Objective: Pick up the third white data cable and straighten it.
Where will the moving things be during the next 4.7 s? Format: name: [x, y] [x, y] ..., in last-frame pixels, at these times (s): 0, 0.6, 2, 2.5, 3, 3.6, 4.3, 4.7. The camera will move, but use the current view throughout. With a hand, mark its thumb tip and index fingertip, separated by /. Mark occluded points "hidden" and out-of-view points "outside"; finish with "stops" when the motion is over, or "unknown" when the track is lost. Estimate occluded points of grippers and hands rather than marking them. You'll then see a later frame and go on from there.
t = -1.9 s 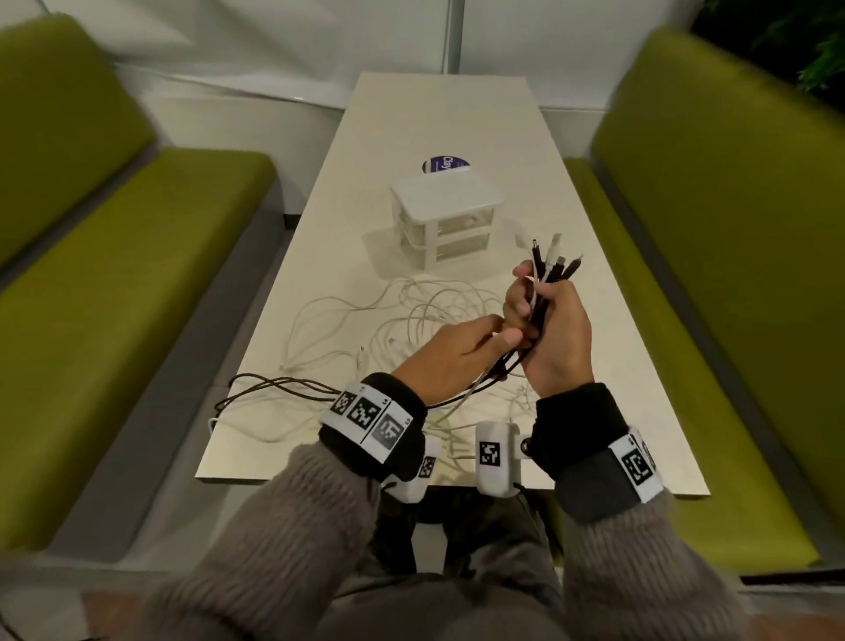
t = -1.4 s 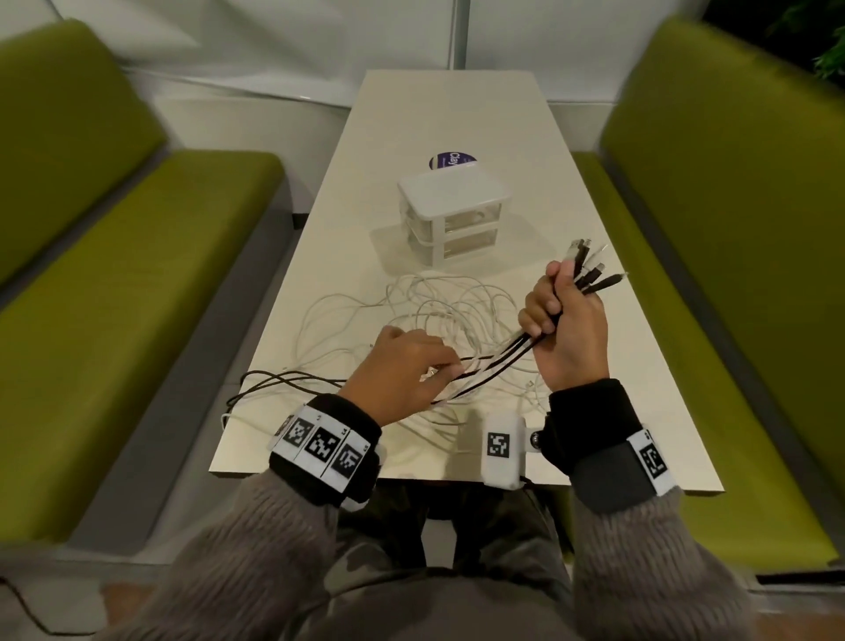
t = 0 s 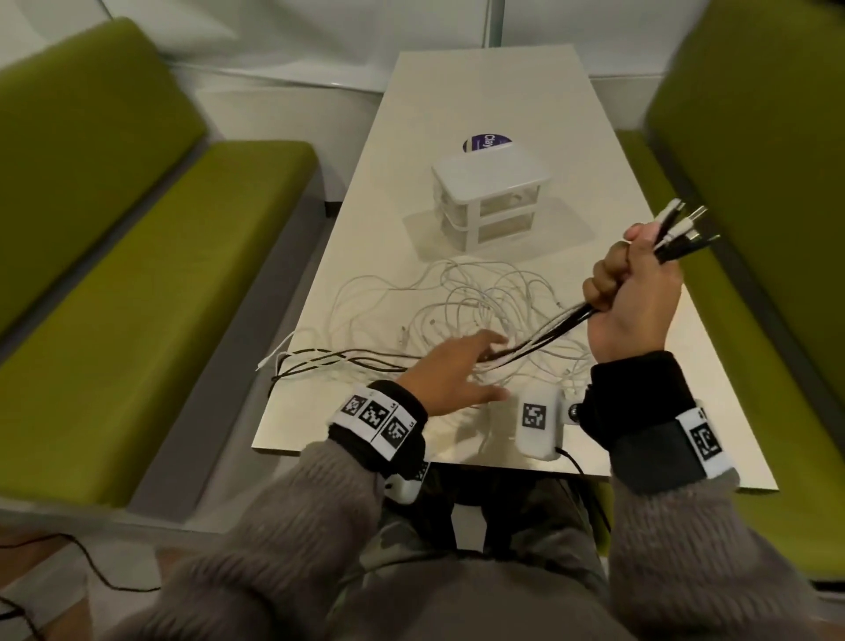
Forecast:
bundle of black and white cables: [508, 354] [500, 325] [493, 346] [488, 356] [492, 355] [487, 358] [542, 361] [474, 395]
left hand: [510, 391]/[504, 350] [344, 330]/[329, 349] [334, 355]/[282, 357] [323, 334]/[311, 337] [299, 308]/[312, 316] [239, 289]/[224, 274] [557, 372]/[539, 381] [442, 313]/[452, 326]
right hand: [647, 226]/[627, 243] [737, 239]/[717, 253] [728, 248]/[700, 262] [729, 239]/[704, 255] [726, 236]/[701, 250] [709, 230]/[685, 246] [680, 252]/[656, 272] [581, 301]/[594, 307]

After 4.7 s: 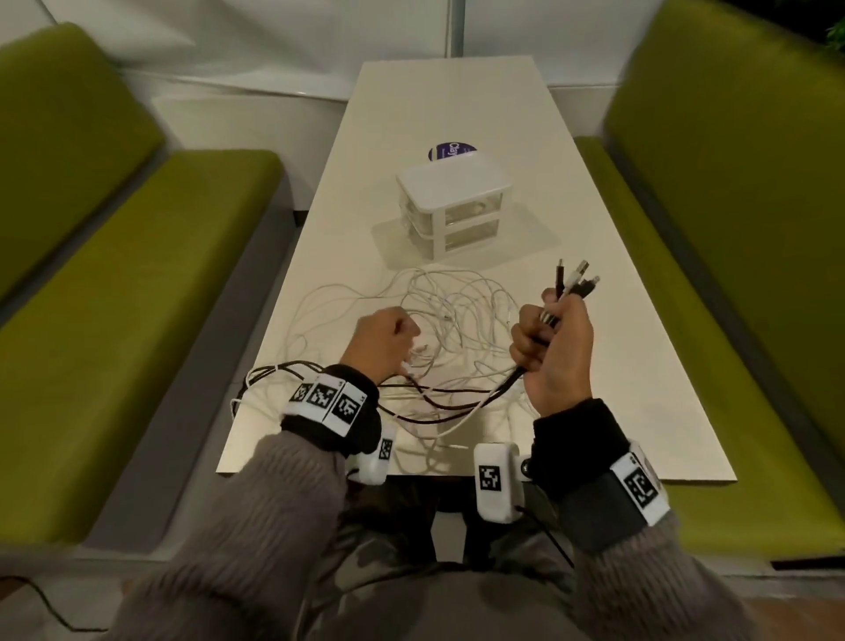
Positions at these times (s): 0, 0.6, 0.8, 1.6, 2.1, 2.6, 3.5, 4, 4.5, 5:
bundle of black and white cables: [442, 407] [462, 394] [467, 382] [484, 382] [484, 379] [484, 378] [488, 374] [470, 374] [484, 367] [480, 361]
white data cable: hidden hidden hidden [519, 332] [517, 331] [518, 325] [525, 337] [576, 234] [574, 234] [537, 287]
left hand: [409, 324]/[420, 336] [450, 365]/[448, 349] [439, 311]/[438, 306] [516, 311]/[523, 311] [505, 314]/[513, 321] [511, 320]/[513, 314] [517, 328]/[521, 321] [508, 163]/[512, 163] [520, 224]/[517, 236] [535, 289]/[529, 302]
right hand: [543, 308]/[555, 315] [590, 329]/[599, 323] [589, 324]/[600, 317] [586, 328]/[594, 319] [587, 325]/[594, 314] [584, 322]/[593, 313] [587, 315]/[594, 312] [586, 314]/[593, 312] [576, 278]/[576, 283] [566, 266]/[553, 272]

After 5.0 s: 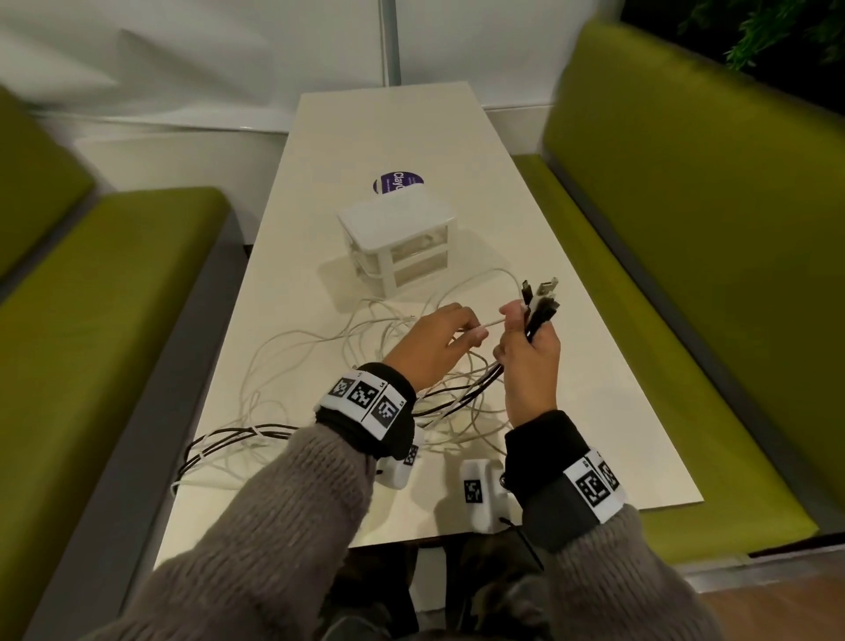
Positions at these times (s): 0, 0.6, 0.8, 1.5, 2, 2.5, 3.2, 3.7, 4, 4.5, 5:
bundle of black and white cables: [436, 410] [423, 411] [415, 420] [411, 413] [430, 437] [422, 424] [419, 440] [423, 448] [420, 427] [419, 445] [422, 450]
white data cable: [486, 326] [462, 349] [452, 339] [455, 323] [467, 297] [473, 338] [459, 301] [462, 323] [475, 326] [465, 328] [489, 343]
left hand: [485, 328]/[480, 341] [451, 338]/[430, 338] [440, 311]/[431, 323] [399, 338]/[398, 343] [465, 328]/[473, 327] [440, 363]/[452, 357] [431, 325]/[439, 320] [448, 331]/[450, 331] [431, 367]/[434, 370] [442, 333]/[443, 335] [453, 331]/[454, 331]
right hand: [512, 304]/[501, 310] [541, 292]/[528, 310] [506, 297]/[498, 303] [540, 297]/[528, 315] [464, 307]/[471, 306] [519, 299]/[505, 319] [465, 317]/[470, 318] [477, 330]/[473, 339] [537, 303]/[526, 307] [447, 327]/[460, 320] [470, 324]/[472, 351]

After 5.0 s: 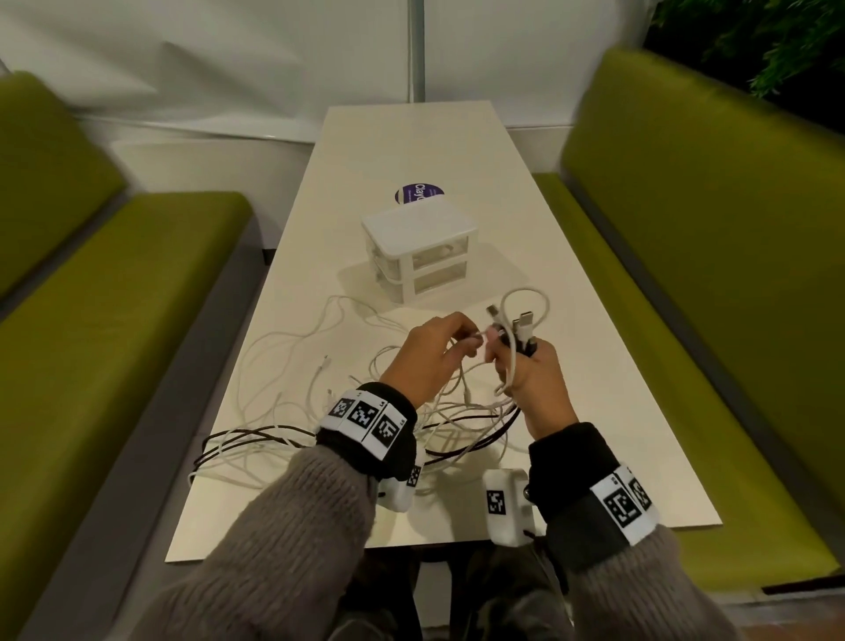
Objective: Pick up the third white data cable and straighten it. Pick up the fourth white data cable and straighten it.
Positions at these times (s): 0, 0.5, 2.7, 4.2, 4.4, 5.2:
bundle of black and white cables: [438, 453] [437, 432] [400, 450] [480, 398] [455, 395] [454, 413]
left hand: [473, 337]/[474, 337] [478, 358]/[479, 355] [173, 370]/[132, 364] [494, 400]/[474, 417] [448, 405]/[414, 416] unknown
right hand: [491, 331]/[493, 357] [561, 328]/[550, 342] [545, 324]/[540, 343] [569, 273]/[549, 323] [641, 268]/[609, 319] unknown

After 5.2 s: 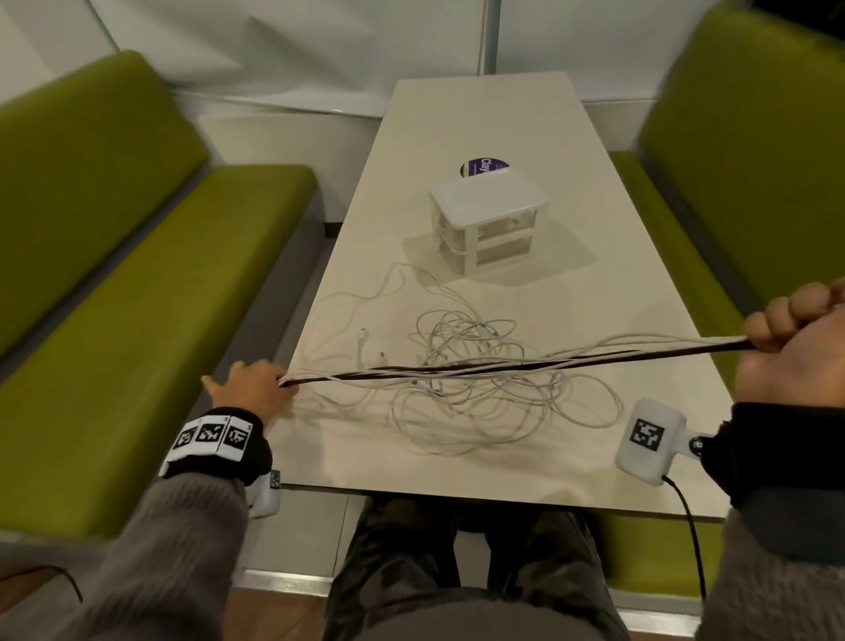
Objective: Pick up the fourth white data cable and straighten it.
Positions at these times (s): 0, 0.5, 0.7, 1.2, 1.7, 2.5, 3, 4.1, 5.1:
bundle of black and white cables: [517, 375] [515, 385] [514, 389] [513, 414] [507, 422] [507, 422] [514, 432] [503, 396] [494, 407]
white data cable: hidden hidden hidden [461, 359] [476, 324] [496, 294] [538, 329] [554, 333] [574, 297]

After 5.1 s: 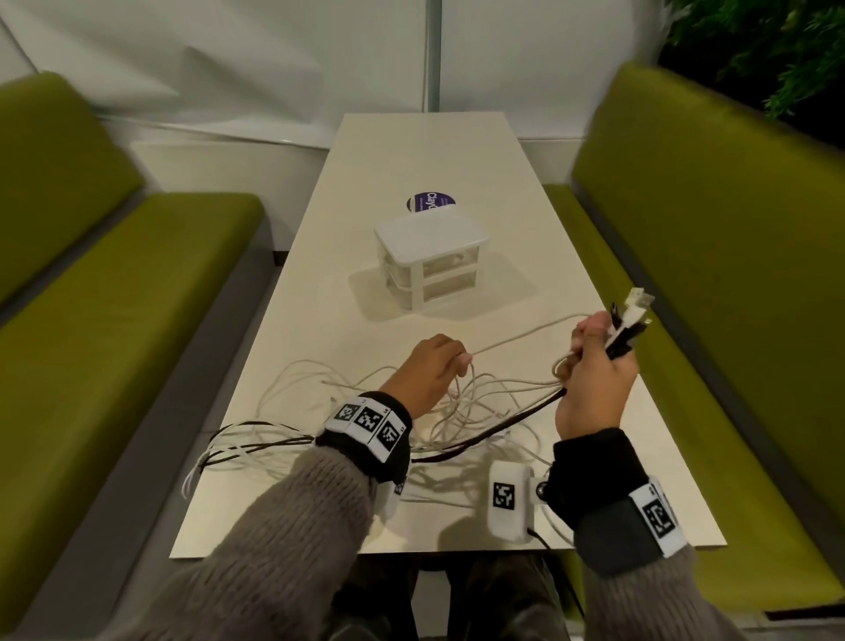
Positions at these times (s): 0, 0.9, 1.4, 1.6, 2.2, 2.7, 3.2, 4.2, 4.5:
bundle of black and white cables: [442, 455] [451, 474] [450, 464] [448, 478] [447, 476] [447, 458] [443, 461] [437, 447] [442, 468]
white data cable: [515, 337] [510, 353] [499, 341] [477, 367] [482, 378] [507, 349] [487, 324] [480, 313] [478, 339]
left hand: [463, 354]/[460, 374] [485, 366]/[485, 376] [469, 352]/[461, 371] [481, 348]/[489, 358] [503, 351]/[501, 370] [480, 364]/[469, 380] [464, 325]/[453, 345] [434, 342]/[442, 358] [474, 328]/[469, 350]
right hand: [603, 313]/[589, 326] [541, 334]/[531, 336] [524, 322]/[527, 336] [481, 323]/[488, 358] [507, 321]/[498, 338] [553, 313]/[540, 331] [527, 311]/[534, 356] [538, 323]/[535, 339] [482, 320]/[487, 353]

